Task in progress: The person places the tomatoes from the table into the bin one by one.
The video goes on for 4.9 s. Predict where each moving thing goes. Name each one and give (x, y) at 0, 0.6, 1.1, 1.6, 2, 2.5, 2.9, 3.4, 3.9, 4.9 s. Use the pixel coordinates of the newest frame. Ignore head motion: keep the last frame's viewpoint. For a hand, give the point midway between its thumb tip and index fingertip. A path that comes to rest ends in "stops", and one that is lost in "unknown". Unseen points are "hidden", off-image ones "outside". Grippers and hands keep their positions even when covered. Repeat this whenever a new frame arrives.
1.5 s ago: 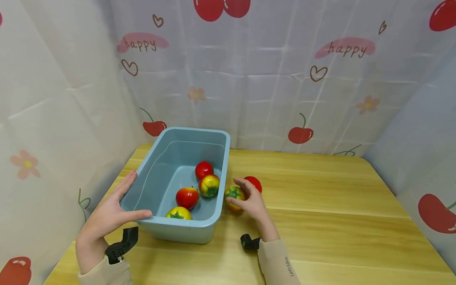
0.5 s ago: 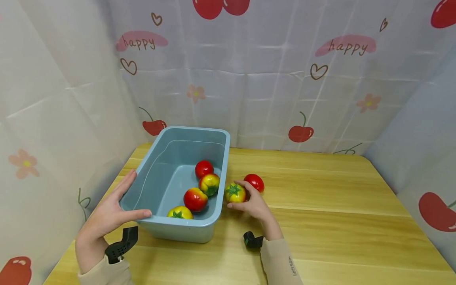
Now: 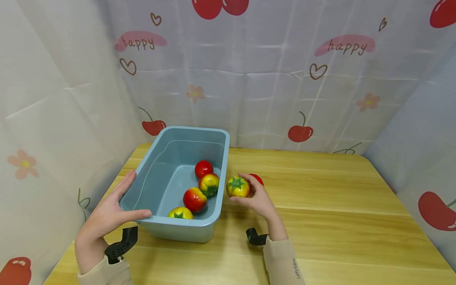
yellow-red tomato with green leaf top: (238, 188) (242, 180) (244, 177) (236, 177) (224, 181) (212, 186) (205, 190) (194, 214) stops
right hand: (237, 185) (241, 178) (243, 176) (235, 175) (223, 178) (211, 184) (203, 188) (203, 189) (212, 184) (246, 169)

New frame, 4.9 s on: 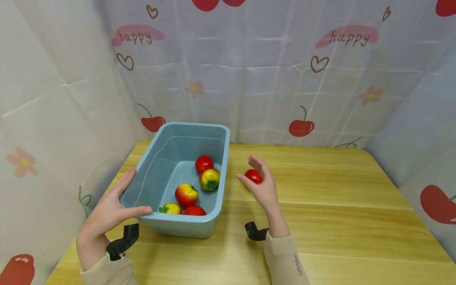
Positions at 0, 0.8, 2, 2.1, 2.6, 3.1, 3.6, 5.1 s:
red tomato: (254, 178) (254, 178) (255, 179) (255, 179) (255, 176) (256, 170) (259, 163) (224, 169)
right hand: (246, 165) (253, 171) (257, 176) (257, 176) (257, 173) (258, 166) (260, 159) (224, 168)

